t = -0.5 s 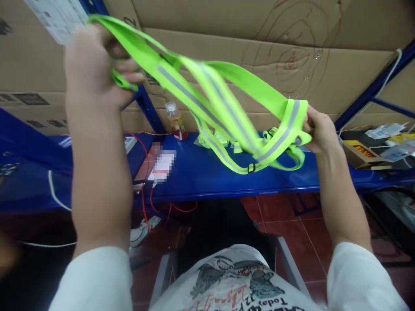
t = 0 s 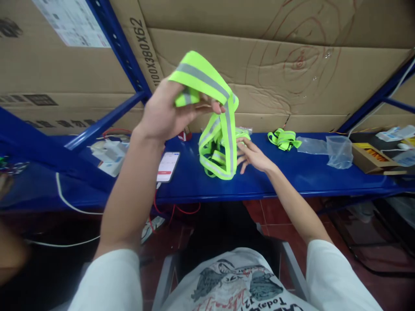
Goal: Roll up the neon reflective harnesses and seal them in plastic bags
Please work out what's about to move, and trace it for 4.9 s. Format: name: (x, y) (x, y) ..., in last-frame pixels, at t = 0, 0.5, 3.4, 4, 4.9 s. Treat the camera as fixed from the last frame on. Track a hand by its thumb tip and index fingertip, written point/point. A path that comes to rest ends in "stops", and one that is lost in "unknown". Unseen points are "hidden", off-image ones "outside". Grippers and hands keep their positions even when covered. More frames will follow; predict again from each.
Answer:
neon reflective harness: (213, 117) (229, 181) (240, 166) (231, 166) (247, 177)
left hand: (190, 72)/(203, 104) (163, 161)/(190, 142) (194, 150)/(177, 143) (214, 133)/(203, 127) (247, 165)/(248, 155)
right hand: (234, 148)/(232, 144) (242, 140)/(246, 138) unknown

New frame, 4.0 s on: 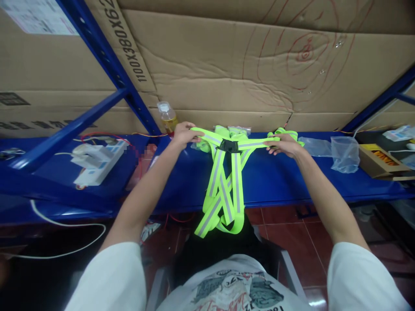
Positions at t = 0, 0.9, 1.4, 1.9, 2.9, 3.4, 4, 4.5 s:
neon reflective harness: (227, 173) (243, 186) (248, 187) (245, 189) (240, 188) (236, 188) (223, 189) (225, 187)
left hand: (208, 136)/(196, 128) (244, 172)/(245, 161) (249, 188)/(248, 182) (242, 177)/(244, 172) (239, 171)/(235, 173) (232, 173)/(230, 169) (215, 161)/(222, 154) (217, 167)/(218, 165)
right hand: (261, 145)/(266, 142) (258, 151)/(263, 148) (277, 150)/(277, 153) unknown

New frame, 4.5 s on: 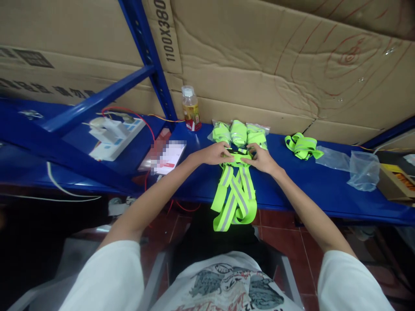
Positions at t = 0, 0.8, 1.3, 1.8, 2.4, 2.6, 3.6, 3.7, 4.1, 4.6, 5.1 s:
neon reflective harness: (236, 183) (240, 185) (246, 180) (244, 178) (245, 180) (244, 179) (247, 177) (254, 174) (294, 180) (299, 184) (296, 181)
clear plastic zip bag: (334, 160) (334, 160) (334, 160) (334, 160) (334, 160) (334, 160) (334, 160) (334, 160) (334, 160) (358, 154) (258, 165)
clear plastic zip bag: (364, 171) (364, 171) (364, 171) (364, 171) (364, 171) (364, 171) (364, 171) (364, 171) (364, 171) (382, 167) (351, 190)
left hand: (232, 162)/(233, 160) (230, 160)/(237, 160) (236, 164)/(235, 154) (231, 173)/(237, 175) (234, 173)/(241, 166) (227, 172)/(237, 168) (246, 179)/(247, 170) (255, 177)/(254, 168) (319, 167)/(311, 165) (348, 142)/(353, 143) (241, 168)/(253, 167)
right hand: (241, 160)/(245, 148) (245, 170)/(247, 166) (245, 169)/(248, 158) (252, 175)/(250, 159) (257, 177)/(255, 164) (250, 183)/(246, 169) (241, 187)/(248, 168) (249, 182)/(255, 168) (302, 182)/(301, 174) (305, 187)/(305, 179) (303, 184)/(302, 176)

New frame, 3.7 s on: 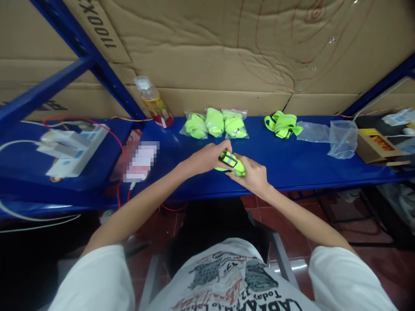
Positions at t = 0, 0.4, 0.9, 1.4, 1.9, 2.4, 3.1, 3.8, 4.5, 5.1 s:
neon reflective harness: (231, 163) (275, 162) (280, 165) (277, 162) (274, 159) (266, 168) (243, 165) (237, 154) (238, 164) (235, 158)
clear plastic zip bag: (314, 132) (314, 132) (334, 125) (237, 153) (227, 152) (227, 151) (225, 145) (220, 147) (221, 142) (237, 140)
clear plastic zip bag: (342, 139) (342, 139) (357, 134) (329, 162) stops
left hand: (232, 167)/(230, 157) (296, 145)/(289, 144) (324, 113)/(330, 113) (218, 160)/(231, 156) (233, 170)/(236, 168) (237, 171)/(240, 169) (229, 167)/(241, 156) (233, 167)/(240, 159) (228, 170)/(239, 162) (237, 176)/(239, 160)
right hand: (228, 173)/(233, 156) (282, 162)/(282, 155) (286, 167)/(285, 159) (283, 164)/(282, 156) (281, 164)/(283, 154) (268, 172)/(269, 165) (256, 168)/(246, 159) (246, 162)/(244, 152) (241, 180)/(237, 163) (237, 169)/(237, 156)

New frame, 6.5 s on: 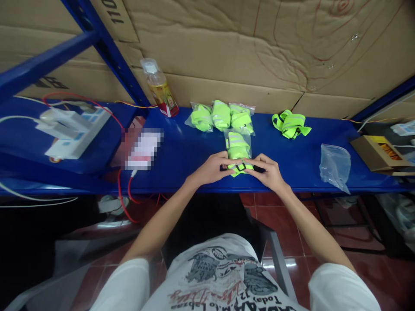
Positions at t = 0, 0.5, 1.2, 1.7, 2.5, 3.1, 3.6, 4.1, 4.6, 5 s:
neon reflective harness: (239, 153) (240, 153) (237, 148) (237, 153) (237, 154) (235, 150) (236, 156) (237, 159) (240, 168) (229, 170)
clear plastic zip bag: (238, 147) (239, 147) (238, 145) (238, 151) (237, 151) (235, 151) (237, 155) (237, 158) (240, 166) (229, 167)
left hand: (237, 171)/(244, 161) (237, 173)/(245, 162) (224, 155)/(234, 157) (229, 159)/(229, 159) (230, 167)/(237, 161) (227, 163)/(238, 161) (222, 174)/(241, 164) (222, 176)/(244, 163) (239, 157)/(244, 150) (230, 146)/(229, 144)
right hand: (247, 170)/(244, 159) (246, 163)/(249, 160) (243, 158)/(245, 160) (236, 163)/(241, 148) (236, 172)/(236, 149) (245, 169)/(240, 156) (249, 179)/(238, 166) (248, 185)/(241, 170) (256, 153)/(250, 147) (240, 151)/(240, 147)

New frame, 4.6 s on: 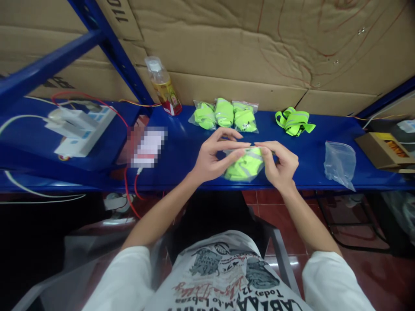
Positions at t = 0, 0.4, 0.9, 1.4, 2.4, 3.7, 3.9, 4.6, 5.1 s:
neon reflective harness: (244, 165) (233, 167) (235, 172) (237, 171) (245, 176) stops
clear plastic zip bag: (244, 163) (233, 164) (235, 168) (238, 167) (245, 173) (245, 176) stops
left hand: (244, 154)/(249, 147) (234, 143)/(233, 142) (233, 145)/(231, 145) (225, 144)/(222, 145) (241, 157)/(236, 158) (243, 159)/(240, 162) (244, 160)/(241, 161) (243, 159)/(243, 161) (240, 158)/(239, 163)
right hand: (261, 151)/(254, 144) (244, 148)/(244, 145) (246, 148)/(244, 149) (247, 148)/(245, 148) (245, 152)/(243, 155) (247, 155)/(246, 156) stops

